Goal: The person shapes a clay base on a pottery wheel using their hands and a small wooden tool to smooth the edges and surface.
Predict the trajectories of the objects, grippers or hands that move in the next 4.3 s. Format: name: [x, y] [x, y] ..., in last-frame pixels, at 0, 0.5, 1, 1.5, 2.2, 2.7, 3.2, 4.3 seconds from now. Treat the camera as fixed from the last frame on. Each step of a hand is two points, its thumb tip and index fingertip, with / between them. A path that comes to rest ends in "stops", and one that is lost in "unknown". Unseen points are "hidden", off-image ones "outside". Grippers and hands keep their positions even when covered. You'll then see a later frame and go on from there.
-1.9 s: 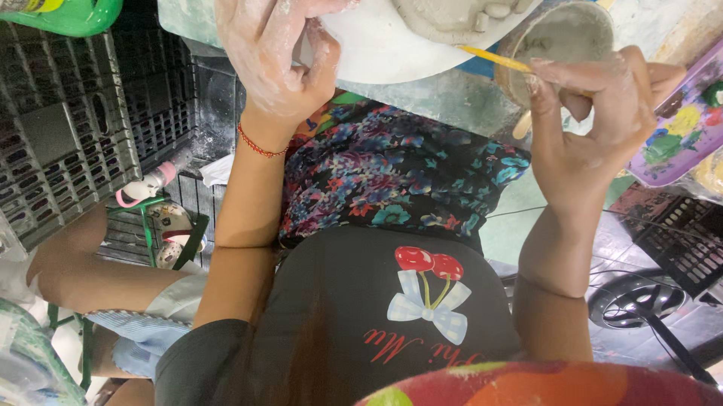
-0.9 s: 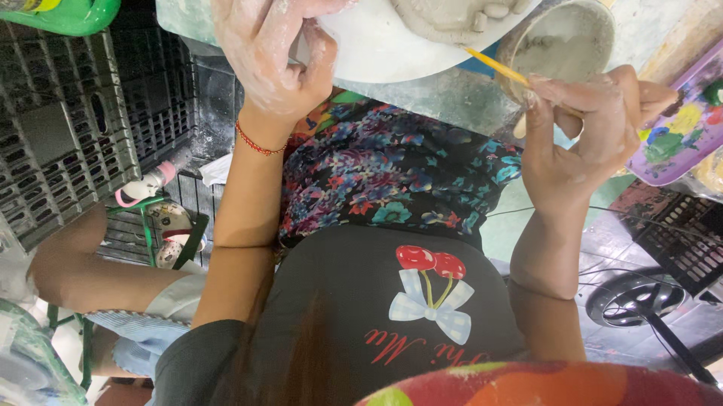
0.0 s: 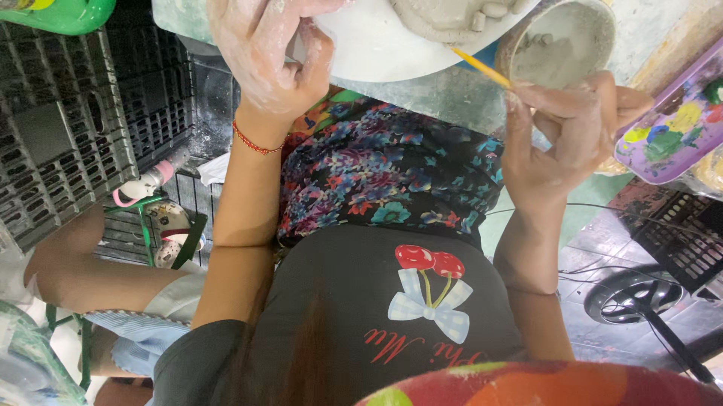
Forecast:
yellow-handled brush: [486, 70] [485, 76] [483, 75] [491, 71] [521, 68] [517, 67] [510, 70] [495, 70]
right hand: [513, 93]/[526, 95] [509, 99]/[524, 103] [507, 96]/[522, 102] [516, 95]/[527, 102] [543, 74]/[556, 83] [544, 73]/[556, 77] [538, 85]/[551, 84] [517, 88]/[529, 91]

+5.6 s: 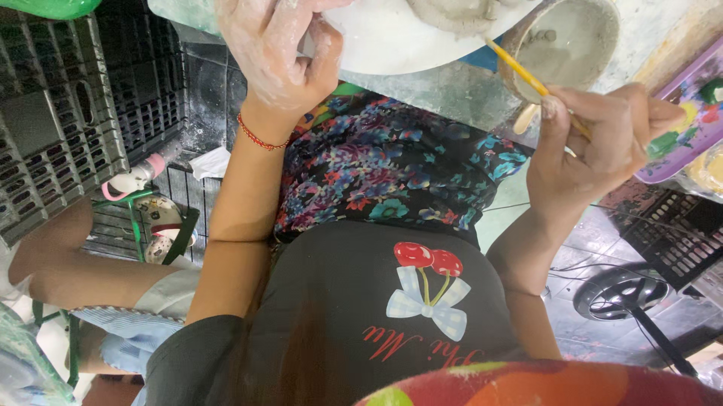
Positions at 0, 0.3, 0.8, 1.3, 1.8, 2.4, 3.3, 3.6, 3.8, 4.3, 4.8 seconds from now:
yellow-handled brush: [522, 71] [527, 87] outside [540, 49] [514, 39] [543, 39] [522, 35] [544, 39] [521, 46] [523, 36] [533, 32]
white pottery wheel disc: [390, 35] [403, 26] [366, 1] outside outside [413, 3] [426, 20] [427, 21] stops
left hand: [316, 12]/outside [365, 57]/[389, 28] [398, 84]/[416, 54] [399, 58]/[407, 16] [403, 55]/[416, 16] [398, 56]/[418, 15] [405, 50]/[415, 16] stops
right hand: [544, 89]/[552, 99] [543, 110]/[559, 117] outside [563, 75]/[575, 71] [545, 62]/[546, 57] [562, 65]/[563, 58] [549, 56]/[549, 52] [565, 62]/[564, 59] [547, 71]/[548, 66] [549, 59]/[549, 52] [558, 57]/[561, 53]

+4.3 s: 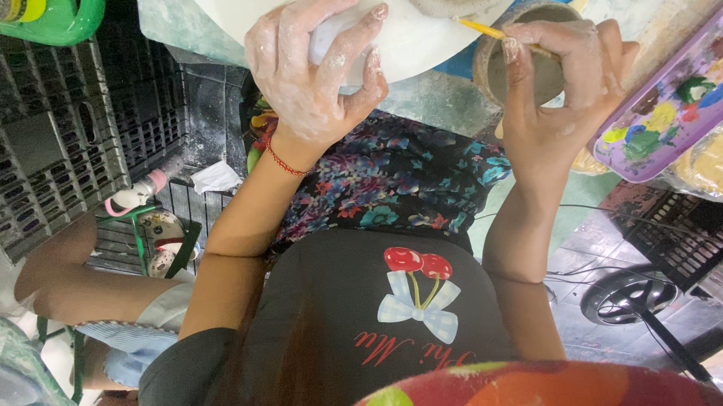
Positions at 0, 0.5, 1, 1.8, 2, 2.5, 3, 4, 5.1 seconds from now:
yellow-handled brush: [487, 30] [497, 27] [490, 31] [470, 33] [486, 29] [486, 28] [477, 33] [462, 31] [465, 27]
right hand: [514, 52]/[513, 46] [524, 50]/[526, 46] [519, 54]/[516, 51] [507, 59]/[502, 54] [516, 50]/[514, 47] [511, 50]/[510, 47] [510, 61]/[504, 55] [498, 58]/[496, 50] [487, 51]/[498, 60]

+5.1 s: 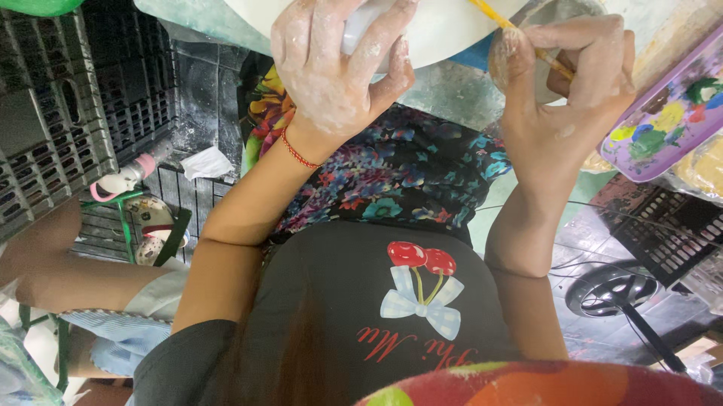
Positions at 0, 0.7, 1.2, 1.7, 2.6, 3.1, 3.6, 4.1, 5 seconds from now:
yellow-handled brush: [494, 15] [500, 12] [495, 12] [549, 43] [577, 18] [576, 13] [513, 9] [589, 25] [570, 30]
white pottery wheel disc: [424, 18] [427, 21] [430, 17] [432, 20] [288, 19] [289, 17] [284, 18] stops
left hand: [400, 37]/[407, 2] [391, 42]/[410, 3] [399, 43]/outside [400, 47]/[415, 1] [401, 53]/[426, 1] stops
right hand: [515, 41]/[526, 51] [518, 34]/[531, 38] [510, 35]/[526, 40] [518, 23]/[531, 26] [540, 18]/[555, 2] [537, 12]/outside [538, 17]/[550, 27] outside [541, 16]/[551, 11]

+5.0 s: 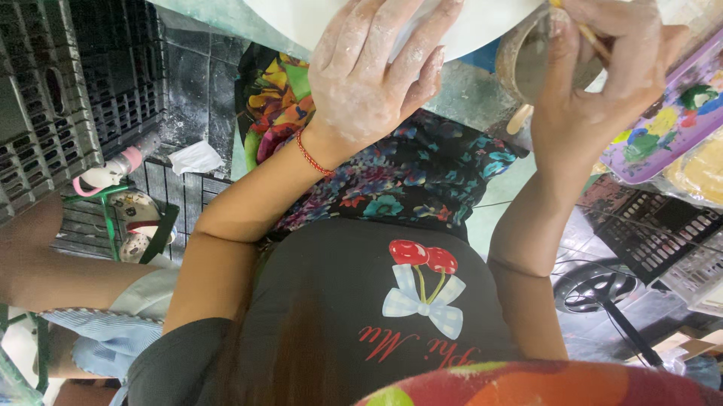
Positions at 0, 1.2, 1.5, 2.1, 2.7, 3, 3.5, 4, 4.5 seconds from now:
yellow-handled brush: [590, 37] [582, 19] [554, 44] [550, 18] hidden hidden hidden [569, 10] [615, 43]
white pottery wheel disc: [305, 14] [309, 14] [307, 13] [314, 14] [318, 14] stops
left hand: [420, 50]/outside [420, 49]/[454, 2] [421, 53]/[453, 2] [426, 52]/outside [426, 60]/outside stops
right hand: [561, 22]/[572, 18] [580, 37]/[594, 41] [534, 36]/[540, 32] [556, 35]/[568, 34] [579, 9]/outside [578, 0]/outside [577, 14]/outside [569, 25]/[589, 32] [574, 25]/[593, 8]

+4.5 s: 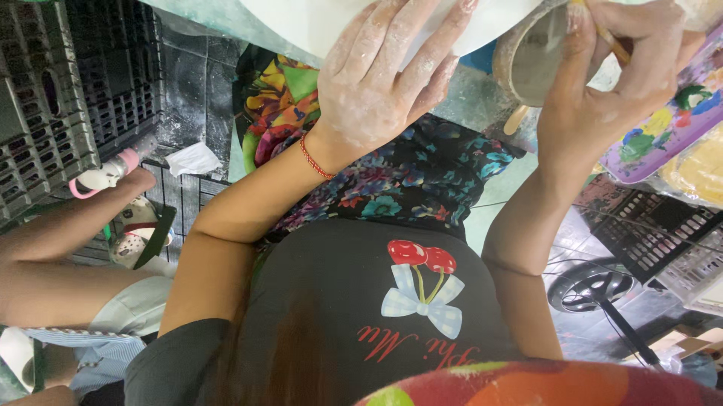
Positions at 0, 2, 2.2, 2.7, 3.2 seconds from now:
yellow-handled brush: [610, 42] hidden hidden hidden [625, 7]
white pottery wheel disc: [319, 16] [340, 7] stops
left hand: [425, 60]/[464, 3] [436, 55]/outside stops
right hand: [570, 25]/[588, 7] outside outside outside outside

